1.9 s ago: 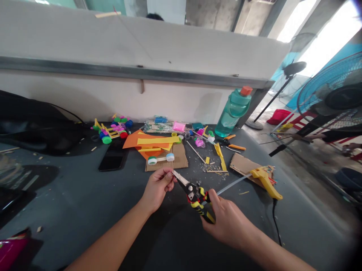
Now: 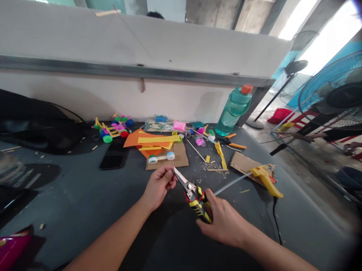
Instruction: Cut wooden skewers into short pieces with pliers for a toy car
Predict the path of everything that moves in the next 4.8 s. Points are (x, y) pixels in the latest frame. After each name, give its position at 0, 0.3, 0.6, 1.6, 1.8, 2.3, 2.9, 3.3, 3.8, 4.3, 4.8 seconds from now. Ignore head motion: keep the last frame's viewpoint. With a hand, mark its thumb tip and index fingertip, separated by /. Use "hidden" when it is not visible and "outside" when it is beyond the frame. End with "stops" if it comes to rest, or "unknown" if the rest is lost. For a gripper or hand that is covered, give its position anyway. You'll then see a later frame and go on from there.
left hand: (174, 171)/(174, 172) (174, 172)/(174, 172) (175, 172)/(174, 174) (174, 172)/(173, 178) (174, 172)/(174, 178) (174, 173)/(172, 178) (174, 171)/(174, 177) (175, 173)/(174, 179) stops

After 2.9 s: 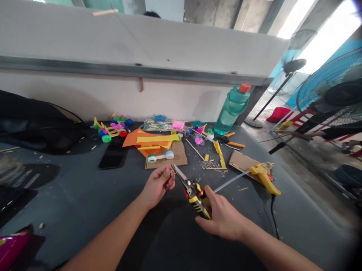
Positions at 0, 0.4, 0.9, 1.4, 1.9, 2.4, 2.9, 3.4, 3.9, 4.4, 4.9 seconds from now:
left hand: (173, 169)/(173, 176) (174, 171)/(172, 177) (175, 171)/(173, 178) (175, 171)/(173, 179) (174, 172)/(174, 179) (174, 170)/(173, 179) (175, 170)/(174, 176) (175, 173)/(174, 176) (174, 170)/(172, 176) (174, 172)/(173, 178) (174, 170)/(173, 168)

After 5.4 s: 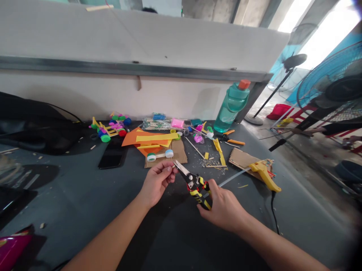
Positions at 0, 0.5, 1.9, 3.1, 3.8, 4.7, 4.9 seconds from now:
yellow and black pliers: (197, 187) (197, 187) (195, 191) (191, 157) stops
short wooden skewer piece: (174, 166) (174, 167) (171, 164) (162, 161) (160, 161) (188, 176) (189, 176)
short wooden skewer piece: (177, 171) (177, 171) (177, 171) (177, 171) (182, 166) (191, 175) (191, 176)
left hand: (173, 168)/(173, 166) (173, 169)/(171, 168) (172, 168)/(170, 168) (163, 164)/(164, 164) (163, 165)/(164, 167) (190, 179)/(188, 184) (191, 180)/(190, 185)
right hand: (201, 204)/(207, 192) (204, 202)/(208, 192) (201, 209)/(204, 197) (188, 165)/(198, 157) (182, 173)/(182, 174) (188, 180)/(191, 182) (189, 176)/(189, 180)

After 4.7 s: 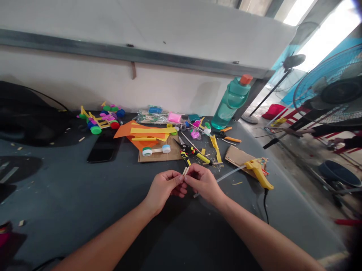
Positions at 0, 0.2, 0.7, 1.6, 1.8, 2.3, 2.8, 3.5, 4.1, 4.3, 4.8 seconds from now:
left hand: (185, 176)/(184, 181) (187, 177)/(185, 182) (187, 179)/(187, 185) (185, 178)/(187, 184) (185, 179)/(187, 182) (186, 180)/(186, 183) (187, 180)/(184, 186) (186, 181)/(182, 186) (186, 181)/(187, 187) (187, 181)/(188, 190) (189, 183)/(187, 194)
right hand: (183, 177)/(187, 179) (185, 173)/(184, 177) (189, 169)/(187, 173) (189, 169)/(187, 171) (190, 168)/(187, 170) (189, 169)/(186, 172) (187, 172)/(186, 174) (189, 174)/(186, 173) (186, 176)/(184, 176) (185, 177)/(186, 171) (185, 178)/(185, 176)

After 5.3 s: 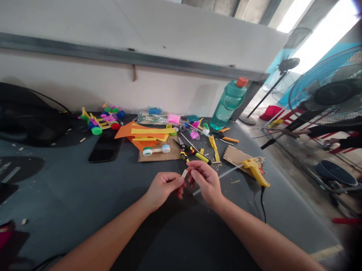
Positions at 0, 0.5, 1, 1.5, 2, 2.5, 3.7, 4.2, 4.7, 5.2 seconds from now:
yellow and black pliers: (188, 152) (188, 152) (188, 152) (188, 152) (188, 152) (188, 152) (200, 156) (204, 185) (201, 188) (199, 189)
short wooden skewer piece: (184, 174) (183, 177) (183, 187) (177, 168) (174, 168) (183, 175) (168, 165) stops
short wooden skewer piece: (185, 174) (184, 177) (184, 188) (178, 167) (175, 167) (184, 175) (170, 165) (171, 166) stops
left hand: (186, 178)/(185, 188) (185, 181)/(182, 190) (181, 188)/(178, 195) (183, 172)/(188, 166) (180, 170)/(183, 178) (188, 178)/(189, 189) (172, 166)/(173, 172) stops
right hand: (192, 171)/(188, 165) (184, 174)/(184, 177) (188, 187)/(188, 193) (183, 175)/(181, 183) (186, 175)/(184, 180) (185, 175)/(183, 175) (203, 172)/(203, 156) (214, 203)/(205, 184) (213, 206)/(203, 185) (212, 206)/(203, 185)

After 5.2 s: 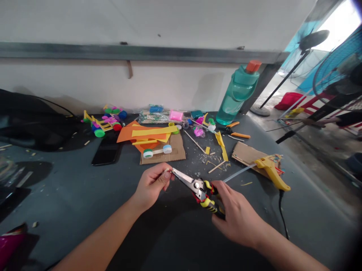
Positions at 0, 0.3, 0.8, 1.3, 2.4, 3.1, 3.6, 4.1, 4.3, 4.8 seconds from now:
right hand: (219, 213)/(208, 189) (218, 214)/(209, 195) (217, 216)/(208, 195) (212, 221)/(204, 200) (214, 220)/(208, 203) (211, 219)/(207, 202) (210, 222)/(204, 201) (210, 221)/(206, 205) (212, 219)/(206, 203) (209, 219)/(208, 206)

